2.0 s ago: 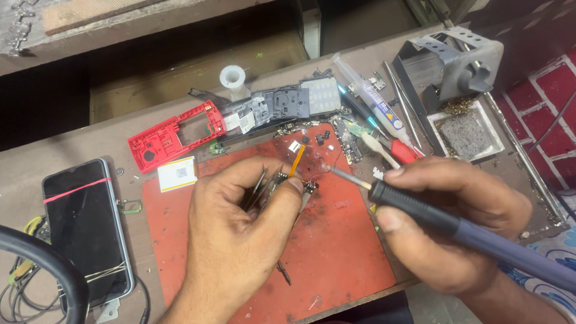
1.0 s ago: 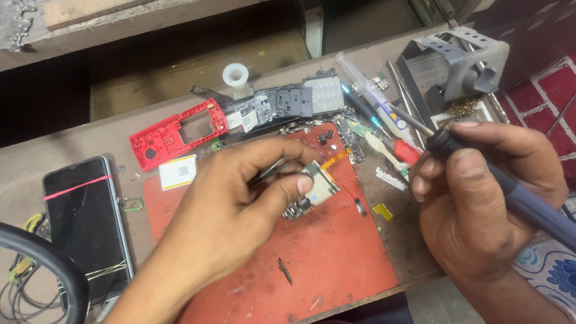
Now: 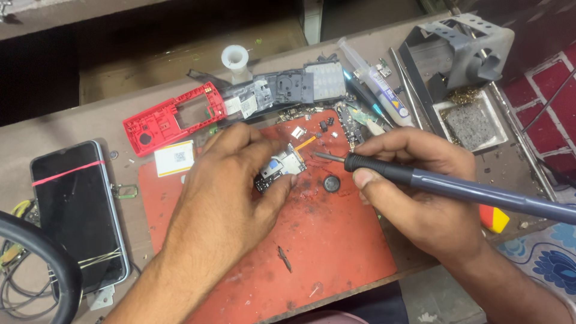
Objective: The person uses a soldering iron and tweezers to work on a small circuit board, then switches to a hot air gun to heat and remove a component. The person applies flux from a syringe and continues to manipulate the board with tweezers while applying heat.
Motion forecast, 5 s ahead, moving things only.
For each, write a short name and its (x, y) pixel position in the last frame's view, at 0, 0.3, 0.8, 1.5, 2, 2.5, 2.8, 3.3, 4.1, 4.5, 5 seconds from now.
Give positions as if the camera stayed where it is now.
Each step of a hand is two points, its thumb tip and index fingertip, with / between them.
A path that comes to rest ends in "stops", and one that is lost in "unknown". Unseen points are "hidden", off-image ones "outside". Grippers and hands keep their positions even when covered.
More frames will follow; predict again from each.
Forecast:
soldering iron: (441, 184) (439, 182) (441, 184) (427, 182) (424, 182) outside outside outside (575, 124) stops
metal tweezers: (271, 145) (272, 141) hidden hidden hidden (338, 95) (455, 35) (465, 48) (453, 45) (448, 43) (462, 42)
left hand: (284, 185)/(278, 144) (249, 166)/(268, 109) (268, 146)/(275, 113) (263, 171)/(278, 151) (263, 172)/(276, 155) (323, 127)/(330, 85) (451, 49)/(475, 17) (456, 51)/(470, 40) (437, 52)/(432, 40) (437, 53)/(436, 36) (446, 54)/(468, 34)
right hand: (364, 174)/(361, 154) (360, 175)/(357, 156) (367, 169)/(364, 147) (347, 179)/(345, 159) (344, 177)/(342, 158) (520, 103)/(514, 115) (524, 93)/(515, 93) (484, 96)/(487, 87) (491, 96)/(498, 85) (489, 91)/(494, 83) (492, 87)/(495, 77)

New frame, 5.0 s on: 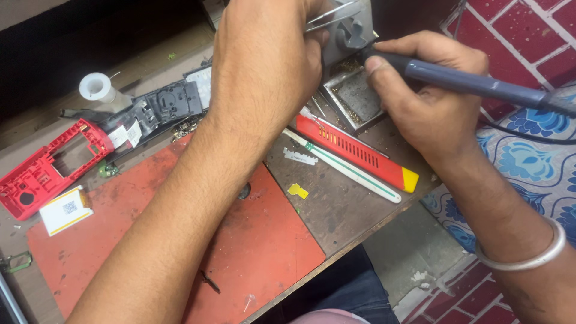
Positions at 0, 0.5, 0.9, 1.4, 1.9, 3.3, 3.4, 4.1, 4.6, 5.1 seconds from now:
soldering iron: (455, 79) (464, 85) (460, 101) (477, 105) (449, 103) (446, 99) (452, 104) (451, 93) (446, 104) (443, 109)
metal tweezers: (329, 17) (327, 19) (330, 25) (328, 26) (331, 25) (328, 27) (330, 24) (328, 26) stops
left hand: (319, 33)/(332, 9) (320, 32)/(329, 15) (326, 39)/(337, 20) (327, 35)/(337, 23) (328, 37)/(339, 21) (320, 40)/(335, 24) stops
right hand: (372, 57)/(374, 46) (380, 74)/(382, 64) (386, 72)/(390, 60) (392, 79)/(392, 68) (382, 75)/(389, 62) (383, 75)/(387, 57) (382, 80)/(383, 68) (388, 68)/(389, 58) (370, 85)/(371, 63) (375, 83)/(378, 74)

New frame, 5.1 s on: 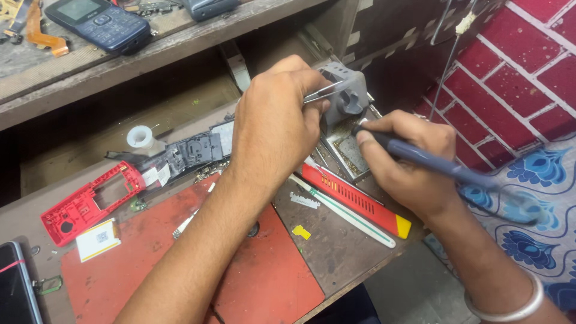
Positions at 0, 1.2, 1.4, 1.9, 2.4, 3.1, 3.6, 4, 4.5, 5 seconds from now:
soldering iron: (423, 157) (469, 136) (430, 143) (308, 127) (293, 130) (287, 140) (287, 140) (287, 140) (311, 134) (313, 131)
metal tweezers: (322, 93) (298, 96) (212, 106) (112, 147) (94, 152) (106, 189) (132, 196) (133, 196) (124, 133) (122, 132)
white solder wire spool: (143, 140) (143, 140) (143, 140) (143, 140) (111, 157) (138, 189) (156, 192) (154, 193) (138, 142) (136, 138)
left hand: (318, 100)/(327, 90) (299, 106)/(314, 86) (223, 119)/(220, 93) (138, 155)/(98, 122) (105, 157)/(91, 130) (147, 197)/(130, 162) (162, 203)/(151, 170) (160, 204)/(153, 173) (143, 146)/(134, 131) (137, 152)/(103, 109)
right hand: (364, 134)/(366, 127) (434, 120)/(428, 139) (410, 127)/(393, 144) (269, 131)/(260, 129) (262, 133)/(257, 134) (256, 142)/(252, 149) (255, 143)/(251, 150) (256, 144)/(252, 149) (277, 128)/(270, 132) (285, 124)/(272, 127)

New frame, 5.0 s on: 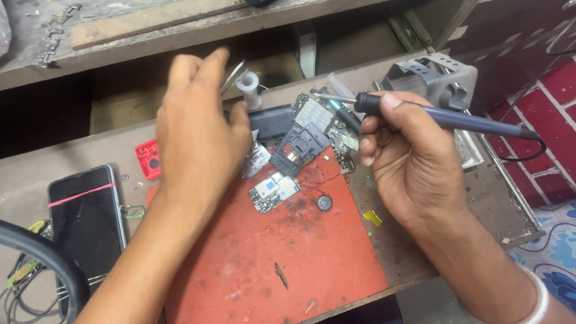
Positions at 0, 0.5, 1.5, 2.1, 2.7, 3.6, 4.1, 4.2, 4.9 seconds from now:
soldering iron: (428, 114) (447, 109) (433, 128) (424, 158) (427, 156) (427, 156) (420, 167) stops
metal tweezers: (231, 78) (231, 99) (230, 149) (249, 150) (266, 182) (275, 184) (280, 185) (280, 185) hidden
black plastic phone inner frame: (300, 148) (310, 138) (306, 118) stops
left hand: (238, 101)/(223, 51) (306, 162)/(286, 143) (239, 155)/(244, 139) (263, 163)/(263, 149) (250, 196)/(250, 185) (264, 211)/(266, 192) (266, 208)/(268, 191) (265, 207)/(268, 189) (267, 216)/(271, 194)
right hand: (395, 103)/(382, 103) (422, 91)/(413, 90) (394, 121)/(375, 100) (358, 158)/(350, 144) (364, 154)/(354, 138) (363, 156)/(353, 139) (354, 168)/(349, 148) stops

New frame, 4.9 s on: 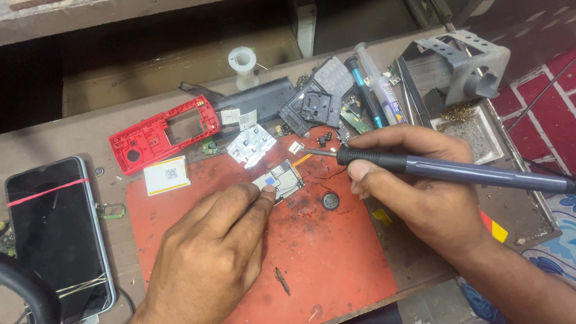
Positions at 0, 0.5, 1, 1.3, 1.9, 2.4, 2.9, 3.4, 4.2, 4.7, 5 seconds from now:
soldering iron: (434, 167) (422, 186) (417, 186) (417, 186) (419, 190) (422, 191) (425, 193) (426, 196) (427, 197) (424, 192) (431, 184)
left hand: (264, 219)/(269, 195) (263, 222)/(268, 197) (263, 222)/(270, 196) (262, 223)/(269, 195) (264, 220)/(269, 196) (266, 219)/(271, 197) (254, 215)/(262, 183) (260, 210)/(268, 176) unknown
right hand: (359, 169)/(353, 144) (343, 190)/(337, 171) (342, 189)/(332, 170) (341, 189)/(333, 171) (342, 193)/(335, 175) (343, 196)/(338, 175) (345, 196)/(340, 178) (349, 198)/(342, 180) (351, 198)/(346, 181) (348, 193)/(342, 175) (352, 183)/(349, 167)

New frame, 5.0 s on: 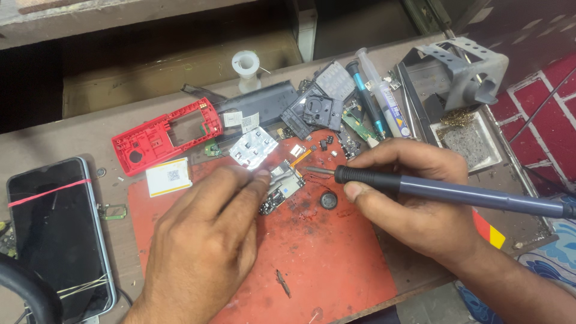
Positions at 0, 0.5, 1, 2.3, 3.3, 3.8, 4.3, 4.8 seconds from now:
soldering iron: (432, 189) (418, 192) (414, 193) (414, 191) (412, 191) (412, 192) (414, 194) (417, 195)
left hand: (253, 210)/(264, 178) (249, 204)/(264, 171) (247, 207)/(261, 173) (239, 196)/(252, 175) stops
right hand: (353, 186)/(351, 171) (342, 193)/(336, 171) (340, 192)/(332, 173) (339, 191)/(333, 171) (339, 191)/(331, 172) (337, 192)/(327, 173) (340, 192)/(331, 176) (342, 196)/(334, 178)

